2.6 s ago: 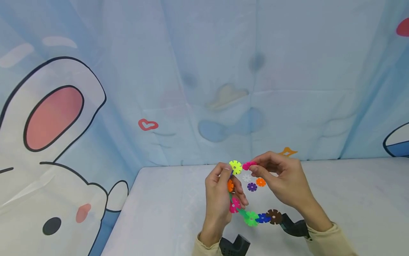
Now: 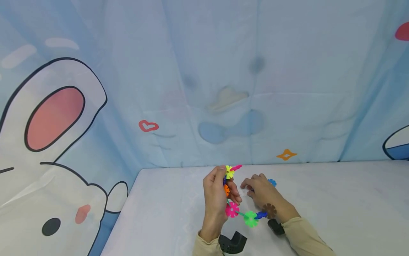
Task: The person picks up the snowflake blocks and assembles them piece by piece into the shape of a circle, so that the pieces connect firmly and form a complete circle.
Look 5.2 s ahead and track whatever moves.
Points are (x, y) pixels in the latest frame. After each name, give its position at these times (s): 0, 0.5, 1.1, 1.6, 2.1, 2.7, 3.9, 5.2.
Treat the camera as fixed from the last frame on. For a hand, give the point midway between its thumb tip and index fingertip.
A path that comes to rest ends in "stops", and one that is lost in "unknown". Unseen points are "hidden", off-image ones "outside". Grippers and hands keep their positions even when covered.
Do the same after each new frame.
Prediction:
multicolored snowflake block chain: (233, 209) (232, 209) (231, 209) (231, 211) (232, 213) (234, 215) (230, 220) (237, 217)
white snowflake block: hidden (245, 194) (249, 170) (253, 163) (251, 168) (252, 170) (244, 173) (228, 167)
purple snowflake block: (253, 194) (253, 194) (253, 194) (253, 194) (253, 194) (253, 194) (253, 194) (252, 178)
right hand: (255, 190) (257, 191) (260, 171) (263, 161) (262, 165) (261, 166) (258, 166) (263, 178)

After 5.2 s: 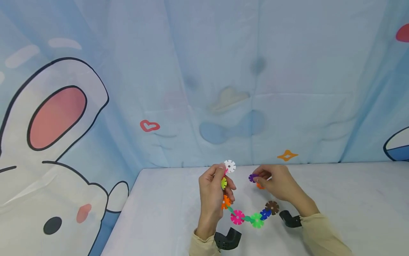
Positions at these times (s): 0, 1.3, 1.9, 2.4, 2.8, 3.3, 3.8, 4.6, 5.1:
multicolored snowflake block chain: (238, 217) (245, 222) (242, 224) (246, 224) (244, 219) (247, 219) stops
white snowflake block: (229, 166) (238, 169) (237, 172) (235, 173) (227, 170) (229, 170) stops
purple snowflake block: (253, 178) (249, 168) (246, 172) (244, 171) (236, 167) stops
orange snowflake block: (260, 185) (260, 185) (260, 185) (260, 185) (260, 185) (261, 183) (262, 187) (261, 180) (261, 164)
left hand: (238, 168) (247, 170) (247, 171) (244, 173) (236, 172) (239, 170) stops
right hand: (263, 178) (262, 170) (260, 173) (256, 173) (269, 162) (268, 182) (272, 187) (270, 180) (272, 161)

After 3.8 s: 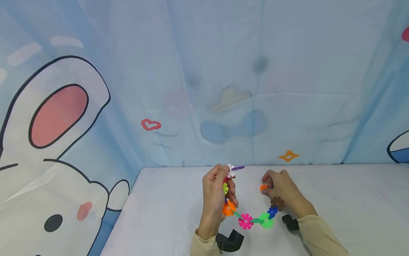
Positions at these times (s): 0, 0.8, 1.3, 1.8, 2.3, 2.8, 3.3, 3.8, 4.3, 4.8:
multicolored snowflake block chain: (246, 221) (246, 221) (247, 222) (246, 223) (245, 224) (245, 225) (246, 228) (241, 214) (240, 213) (243, 213)
white snowflake block: (231, 171) (231, 170) (232, 171) (233, 171) (234, 174) (233, 175) (234, 178) (228, 176) (221, 175) (218, 182)
purple snowflake block: (238, 169) (238, 168) (239, 169) (240, 170) (241, 173) (239, 174) (240, 175) (227, 165) (225, 169) (223, 175)
orange snowflake block: (263, 188) (262, 180) (262, 164) (253, 169) (252, 172) (249, 173) (250, 173) (236, 162) (234, 163) (228, 167)
light blue snowflake block: (272, 185) (272, 185) (272, 185) (272, 185) (272, 185) (272, 185) (272, 185) (272, 185) (275, 186) (269, 171)
left hand: (240, 172) (241, 172) (242, 172) (244, 172) (244, 174) (243, 174) (249, 169) (237, 163) (235, 164) (231, 169)
right hand: (273, 188) (271, 181) (273, 161) (266, 165) (265, 171) (263, 171) (261, 170) (273, 167) (281, 185) (275, 173)

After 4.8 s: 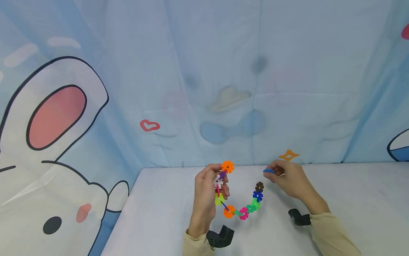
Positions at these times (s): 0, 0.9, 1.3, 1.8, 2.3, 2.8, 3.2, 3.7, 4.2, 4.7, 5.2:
multicolored snowflake block chain: (243, 213) (252, 217) (256, 220) (256, 218) (254, 205) stops
white snowflake block: (218, 183) (227, 186) (229, 186) (229, 187) (216, 182) (216, 182) (222, 186) (224, 187) hidden hidden hidden
purple snowflake block: (222, 175) (231, 177) (232, 178) (232, 179) (216, 172) (216, 173) (223, 178) (226, 180) hidden hidden hidden
orange snowflake block: (228, 167) (236, 169) (237, 170) (238, 171) (220, 164) (219, 163) (228, 168) (230, 170) (232, 171) stops
light blue snowflake block: (269, 171) (250, 167) (250, 169) (249, 172) (229, 160) (229, 160) (241, 166) (244, 168) (245, 170) stops
left hand: (231, 169) (244, 169) (245, 169) (245, 169) (228, 166) (226, 165) (234, 168) (237, 171) (240, 171) stops
right hand: (275, 173) (263, 167) (262, 171) (258, 172) (283, 148) (266, 160) (265, 165) (267, 167) (268, 169) stops

